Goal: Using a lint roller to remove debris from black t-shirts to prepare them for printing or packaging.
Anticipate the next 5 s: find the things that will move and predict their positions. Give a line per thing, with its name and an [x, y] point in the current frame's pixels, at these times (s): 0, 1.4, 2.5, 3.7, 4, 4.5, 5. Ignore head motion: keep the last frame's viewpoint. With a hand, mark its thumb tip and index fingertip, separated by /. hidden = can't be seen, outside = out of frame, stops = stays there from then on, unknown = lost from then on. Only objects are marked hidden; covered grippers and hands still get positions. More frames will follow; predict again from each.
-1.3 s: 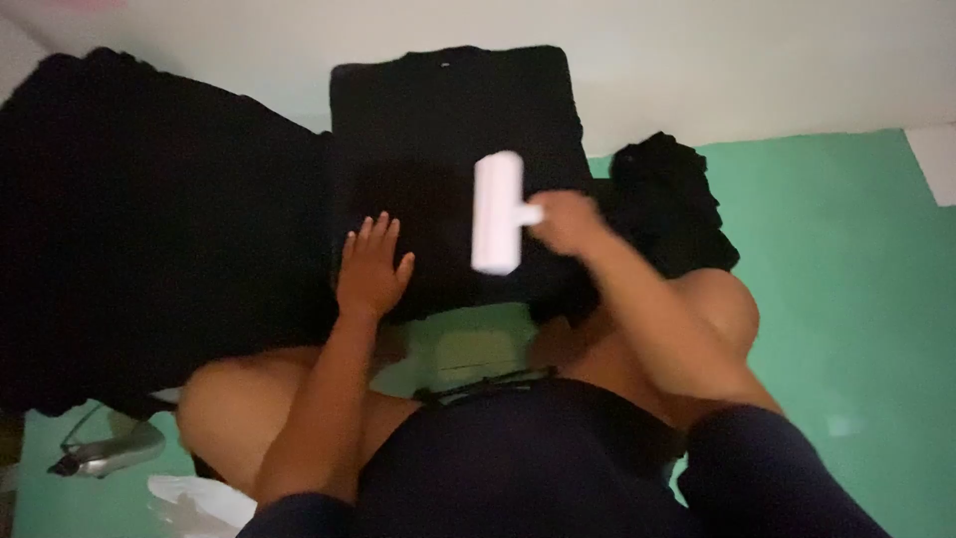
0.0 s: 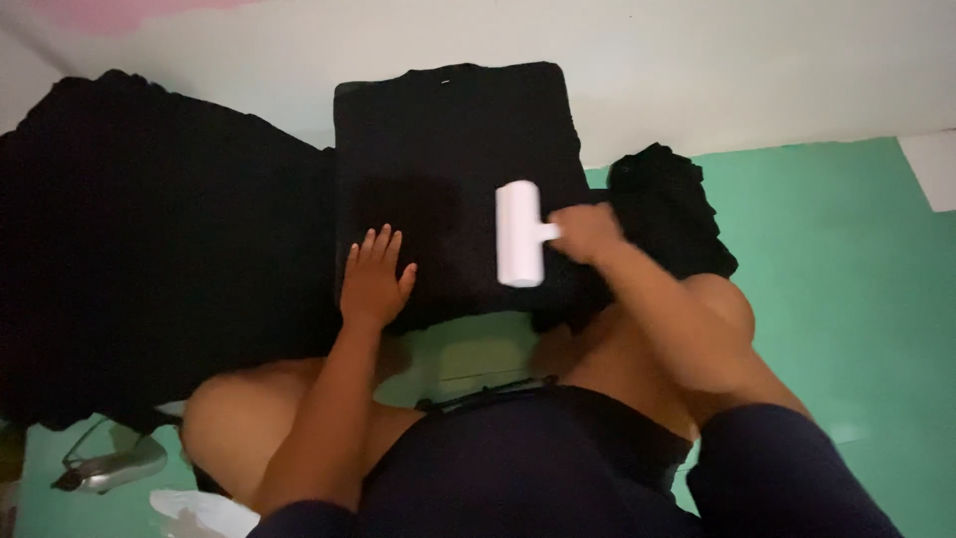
white lint roller: [521, 233] [570, 180] [481, 168] [507, 90] [509, 105] [517, 185] [533, 240]
right hand: [554, 239]/[561, 235] [582, 217]/[596, 216] [475, 190]/[477, 199] [503, 104]/[504, 116] [507, 119]/[505, 130] [518, 203]/[515, 210] [535, 264]/[534, 270]

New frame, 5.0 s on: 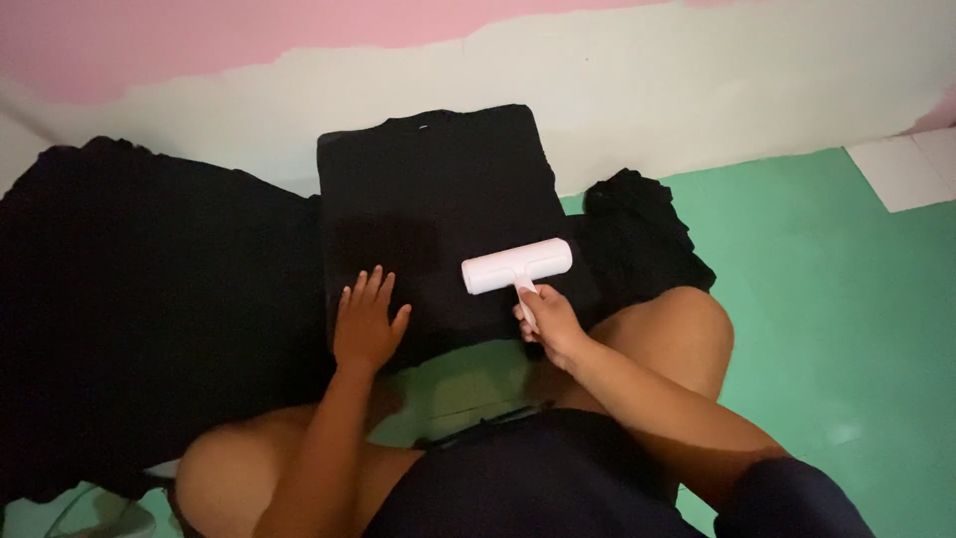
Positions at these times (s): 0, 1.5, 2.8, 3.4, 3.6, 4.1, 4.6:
white lint roller: [517, 267] [526, 298] [366, 174] [399, 252] [410, 282] [416, 266] [422, 257]
left hand: [408, 306]/[390, 276] [423, 322]/[396, 278] [418, 317]/[394, 276] [375, 315]/[374, 290] [354, 307]/[350, 278] [352, 303]/[350, 277] [339, 175]/[328, 160]
right hand: [521, 290]/[520, 296] [535, 324]/[533, 330] [364, 191]/[366, 204] [401, 274]/[404, 281] [416, 311]/[418, 316] [418, 295]/[420, 300] [423, 290]/[430, 294]

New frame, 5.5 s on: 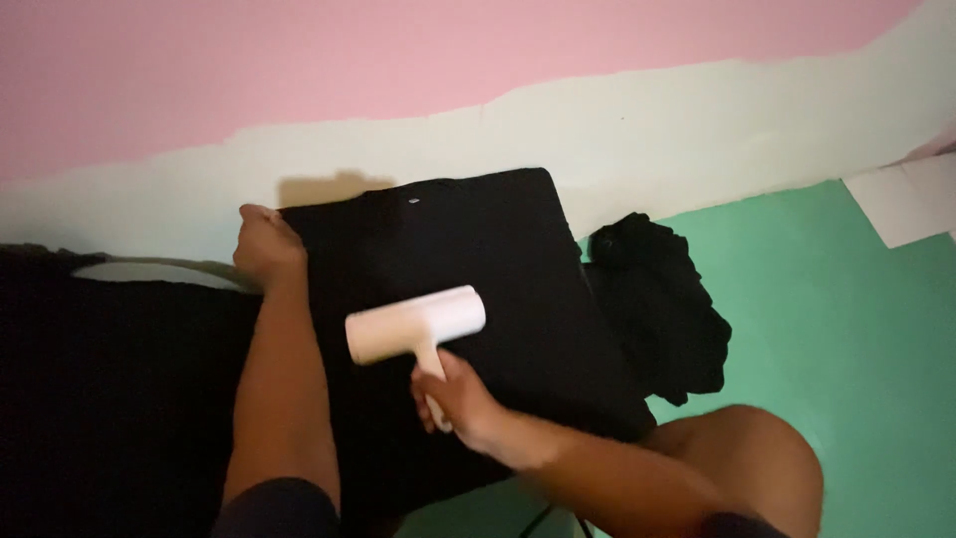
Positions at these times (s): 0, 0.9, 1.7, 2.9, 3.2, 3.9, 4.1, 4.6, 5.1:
white lint roller: [417, 326] [470, 437] [461, 425] [548, 410] [537, 361] [546, 291] [493, 303] [535, 309] [440, 359]
left hand: [268, 221]/[268, 222] [390, 463]/[360, 416] [331, 501]/[318, 508] [307, 521]/[310, 520] [312, 535]/[303, 521] [411, 491]/[383, 451] stops
right hand: [414, 375]/[419, 377] [469, 484]/[469, 483] [462, 475]/[467, 474] [597, 420]/[599, 410] [586, 371]/[583, 352] [601, 294]/[593, 285] [545, 307]/[544, 301] [586, 302]/[588, 304] [484, 341]/[487, 337]

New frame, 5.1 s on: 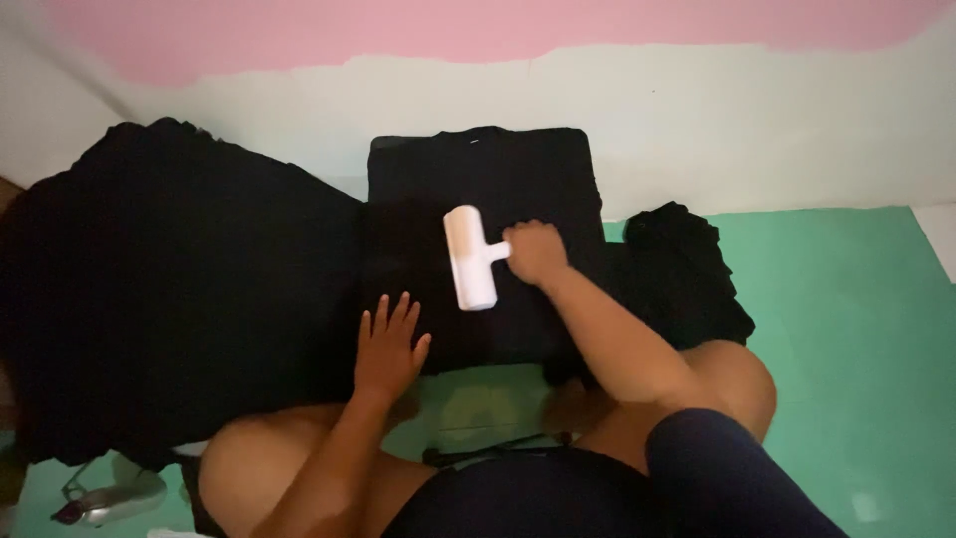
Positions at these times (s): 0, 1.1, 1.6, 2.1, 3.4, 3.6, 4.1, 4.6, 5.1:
white lint roller: [472, 257] [498, 250] [542, 214] [540, 220] [586, 181] [558, 182] [553, 286] [507, 299] [605, 276]
left hand: [427, 337]/[415, 306] [429, 337]/[416, 307] [428, 337]/[417, 308] [428, 335]/[416, 308] [434, 319]/[414, 286] [436, 320]/[411, 284] [429, 329]/[408, 297] stops
right hand: [509, 248]/[513, 248] [535, 243]/[537, 242] [584, 212]/[586, 223] [578, 212]/[581, 215] [630, 181]/[630, 181] [599, 193]/[601, 196] [594, 287]/[598, 283] [548, 298]/[552, 296] [652, 281]/[654, 280]

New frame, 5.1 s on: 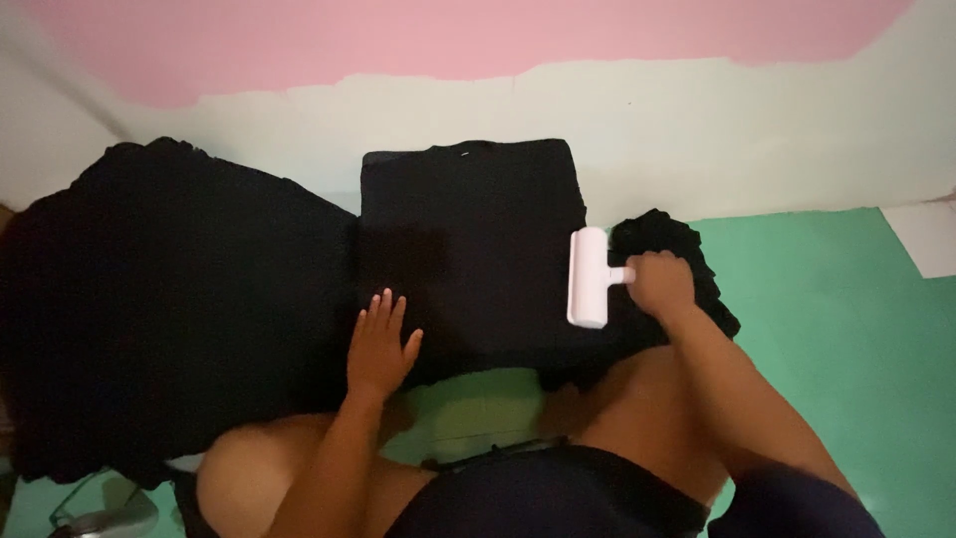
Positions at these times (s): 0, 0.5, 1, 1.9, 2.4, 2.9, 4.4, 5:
white lint roller: [590, 276] [486, 311] [558, 262] [521, 265] [478, 281] [569, 255] [482, 290] [530, 266]
left hand: [419, 333]/[401, 301] [417, 333]/[402, 303] [418, 334]/[402, 304] [544, 469]/[547, 466] unknown
right hand: [635, 279]/[636, 279] [523, 302]/[527, 307] [602, 263]/[607, 271] [561, 263]/[566, 266] [517, 278]/[519, 276] [605, 256]/[611, 257] [519, 285]/[523, 284] [570, 270]/[571, 273]

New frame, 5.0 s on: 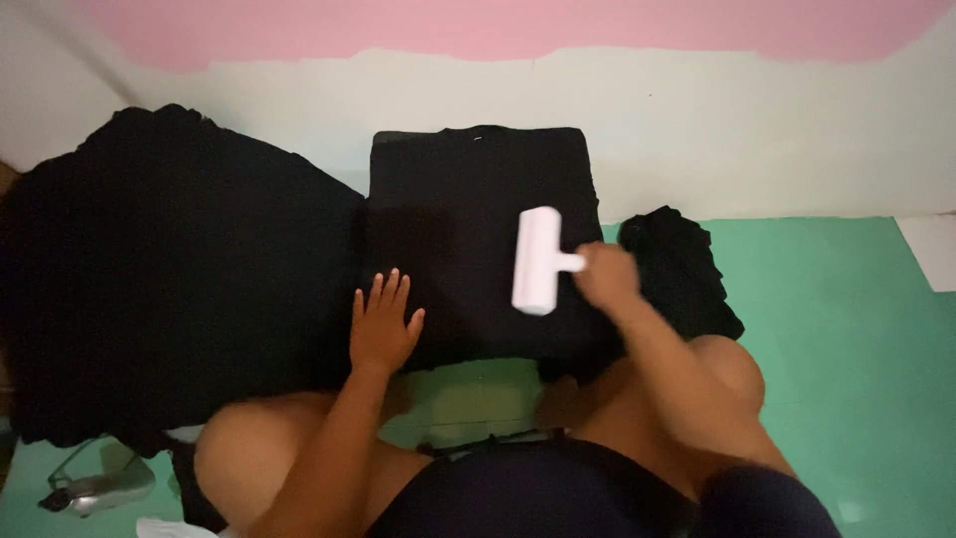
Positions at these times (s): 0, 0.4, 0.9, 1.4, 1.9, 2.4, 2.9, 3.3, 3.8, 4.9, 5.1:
white lint roller: [539, 260] [483, 288] [600, 257] [456, 287] [460, 287] [455, 285] [540, 273] [554, 264] [494, 288] [488, 276] [478, 275]
right hand: [580, 267]/[581, 269] [522, 285]/[524, 283] [640, 259]/[644, 266] [494, 297]/[499, 292] [486, 294]/[482, 283] [479, 304]/[479, 290] [570, 277]/[567, 272] [583, 273]/[582, 267] [519, 292]/[517, 282] [525, 292]/[517, 272] [509, 287]/[504, 271]

